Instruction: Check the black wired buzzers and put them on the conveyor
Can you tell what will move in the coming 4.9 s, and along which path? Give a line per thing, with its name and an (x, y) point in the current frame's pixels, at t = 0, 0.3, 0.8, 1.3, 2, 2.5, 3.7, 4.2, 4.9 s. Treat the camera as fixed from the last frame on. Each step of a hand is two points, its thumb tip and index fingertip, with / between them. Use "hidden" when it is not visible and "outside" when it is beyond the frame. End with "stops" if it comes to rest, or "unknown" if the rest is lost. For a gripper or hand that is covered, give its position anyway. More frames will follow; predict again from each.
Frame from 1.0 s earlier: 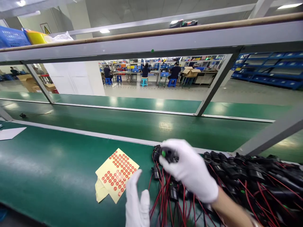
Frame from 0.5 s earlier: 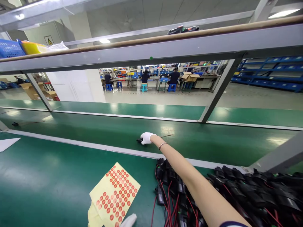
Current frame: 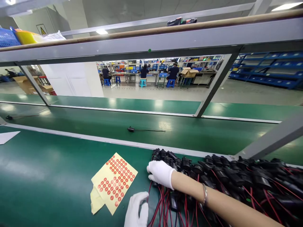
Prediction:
black wired buzzer: (153, 175) (151, 178) (166, 219) (162, 216) outside hidden (158, 180) (140, 133) (129, 143)
left hand: (143, 202)/(147, 196) (140, 183)/(147, 182) (154, 207)/(172, 209) (149, 189)/(167, 200) outside/(168, 207) outside/(169, 208) (131, 192)/(134, 179) unknown
right hand: (149, 178)/(150, 173) (149, 167)/(149, 170) (171, 190)/(164, 184) (168, 205)/(159, 184) outside/(166, 204) outside/(171, 213) (155, 160)/(152, 154) (143, 136)/(144, 132) (159, 155)/(162, 156)

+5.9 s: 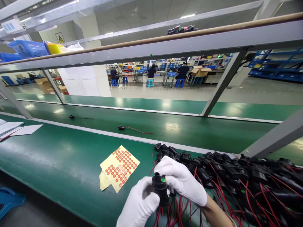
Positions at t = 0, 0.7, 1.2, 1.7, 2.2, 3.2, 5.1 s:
black wired buzzer: (160, 187) (161, 194) (158, 192) (163, 196) (172, 206) (170, 204) (157, 174)
left hand: (160, 193)/(165, 185) (171, 203)/(161, 188) (164, 203)/(161, 185) (156, 197)/(172, 207) (179, 196)/(176, 220) (167, 201)/(178, 221) (148, 176)/(160, 177)
right hand: (166, 180)/(155, 177) (166, 215)/(153, 174) (163, 199)/(155, 176) (177, 185)/(164, 188) (186, 199)/(175, 199) (182, 194)/(167, 194) (151, 187)/(150, 178)

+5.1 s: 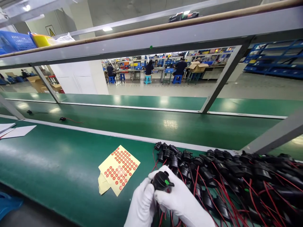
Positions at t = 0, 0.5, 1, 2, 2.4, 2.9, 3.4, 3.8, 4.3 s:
black wired buzzer: (161, 182) (144, 113) (125, 124) stops
black wired buzzer: (158, 147) (158, 147) (158, 143) (169, 206) (157, 198) (168, 204) (173, 212) (173, 214) (164, 193)
left hand: (151, 182)/(162, 180) (130, 175)/(135, 172) unknown
right hand: (154, 194)/(153, 182) (144, 122)/(145, 118) (157, 146)/(158, 142) (168, 221)/(163, 204) (169, 205)/(157, 190) (178, 191)/(163, 190) (186, 205)/(176, 203) (185, 202)/(175, 204) (169, 183)/(176, 195)

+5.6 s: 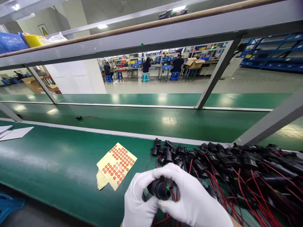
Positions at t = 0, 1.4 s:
black wired buzzer: (160, 188) (141, 127)
left hand: (164, 195)/(157, 177) (135, 168)/(140, 169)
right hand: (163, 199)/(152, 177) (151, 147)/(152, 144)

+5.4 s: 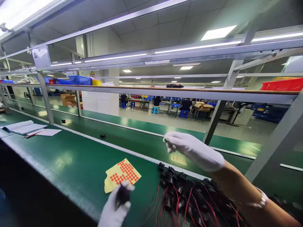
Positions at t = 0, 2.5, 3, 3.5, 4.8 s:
black wired buzzer: hidden (188, 211) (192, 210) (195, 221) (166, 119)
right hand: (164, 137)/(171, 145) (201, 204)/(201, 210) (199, 206)/(192, 201) (195, 202)/(189, 206) (161, 126)/(162, 125)

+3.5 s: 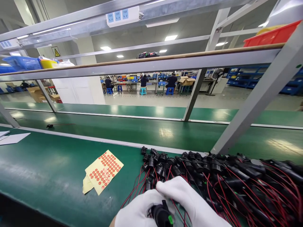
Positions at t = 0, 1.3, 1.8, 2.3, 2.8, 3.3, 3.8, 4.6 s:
black wired buzzer: (162, 216) (138, 104) (118, 131) stops
black wired buzzer: hidden hidden hidden (150, 161) (149, 171) (147, 187) (150, 194) (159, 212)
right hand: (161, 200)/(156, 204) (137, 112)/(138, 110) (137, 141)/(138, 138) (146, 163)/(147, 159) (154, 179)/(146, 163) (159, 196)/(146, 174) (159, 199)/(151, 175) (171, 203)/(163, 206)

